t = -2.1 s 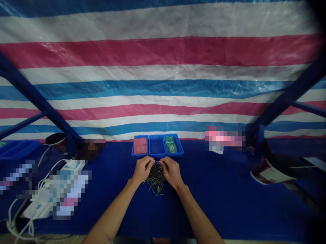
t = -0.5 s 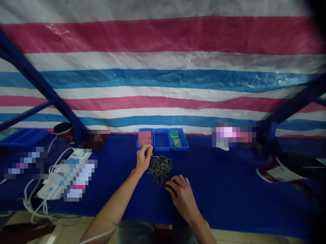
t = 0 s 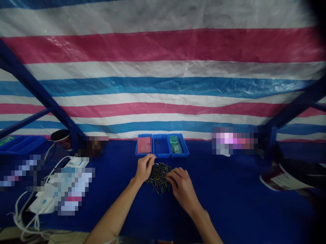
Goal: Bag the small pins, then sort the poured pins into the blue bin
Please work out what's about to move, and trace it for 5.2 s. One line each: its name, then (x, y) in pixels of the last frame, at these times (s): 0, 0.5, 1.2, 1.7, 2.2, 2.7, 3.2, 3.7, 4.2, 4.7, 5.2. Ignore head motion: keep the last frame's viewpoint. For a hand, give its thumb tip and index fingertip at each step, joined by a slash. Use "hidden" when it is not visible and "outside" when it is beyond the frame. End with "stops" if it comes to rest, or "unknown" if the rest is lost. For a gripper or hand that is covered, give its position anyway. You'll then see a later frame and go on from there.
small metal pin: (167, 176) (160, 162) hidden hidden hidden hidden hidden hidden hidden hidden hidden
left hand: (153, 158)/(156, 159) (158, 161)/(159, 162) stops
right hand: (169, 176)/(167, 180) (163, 160)/(160, 162) (163, 162)/(160, 164) (163, 162)/(161, 166) (163, 162)/(160, 164) (163, 163)/(160, 162) (163, 162)/(162, 168) (163, 162)/(164, 169) (163, 163)/(159, 164) stops

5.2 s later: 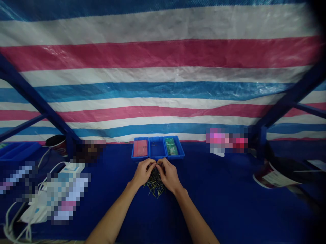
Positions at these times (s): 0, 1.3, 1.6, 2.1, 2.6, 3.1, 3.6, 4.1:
left hand: (155, 164)/(156, 167) (155, 163)/(156, 166) (155, 163)/(155, 166) (156, 163)/(157, 166) (151, 161)/(152, 165) (149, 159)/(149, 163) stops
right hand: (159, 165)/(157, 165) (161, 162)/(159, 164) (161, 163)/(159, 165) (162, 161)/(165, 172) (164, 160)/(160, 160) (170, 164)/(166, 163) (165, 191)/(169, 196) (170, 189)/(170, 195)

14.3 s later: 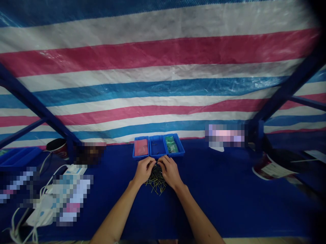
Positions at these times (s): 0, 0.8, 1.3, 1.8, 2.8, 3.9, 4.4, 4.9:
small clear plastic bag for pins: (156, 163) (156, 163) (155, 163) (155, 163) (156, 163) (155, 163) (149, 164) (150, 164)
left hand: (155, 161)/(156, 165) (154, 161)/(155, 164) (154, 160)/(155, 164) (154, 160)/(155, 164) (155, 161)/(156, 165) (150, 158)/(148, 168) (145, 156)/(145, 167) (146, 156)/(146, 167)
right hand: (160, 161)/(158, 164) (158, 163)/(157, 163) (159, 162)/(157, 163) (160, 162)/(157, 163) (160, 162)/(157, 164) (161, 160)/(158, 162) (166, 149)/(164, 151) (165, 192)/(165, 194)

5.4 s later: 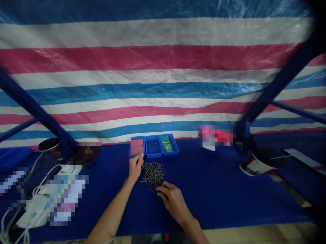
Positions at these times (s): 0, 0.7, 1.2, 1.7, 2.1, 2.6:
small metal pin: hidden hidden (154, 183) (158, 169) (150, 157) (152, 160)
left hand: (142, 154)/(142, 165) (143, 155)/(143, 165) (143, 154)/(143, 165) (144, 155)/(144, 163) (149, 159)/(150, 160) (150, 159)/(151, 162)
right hand: (160, 191)/(155, 192) (158, 186)/(154, 187) (157, 185)/(156, 190) (161, 169)/(159, 172) (152, 157)/(149, 159) (155, 160)/(150, 160)

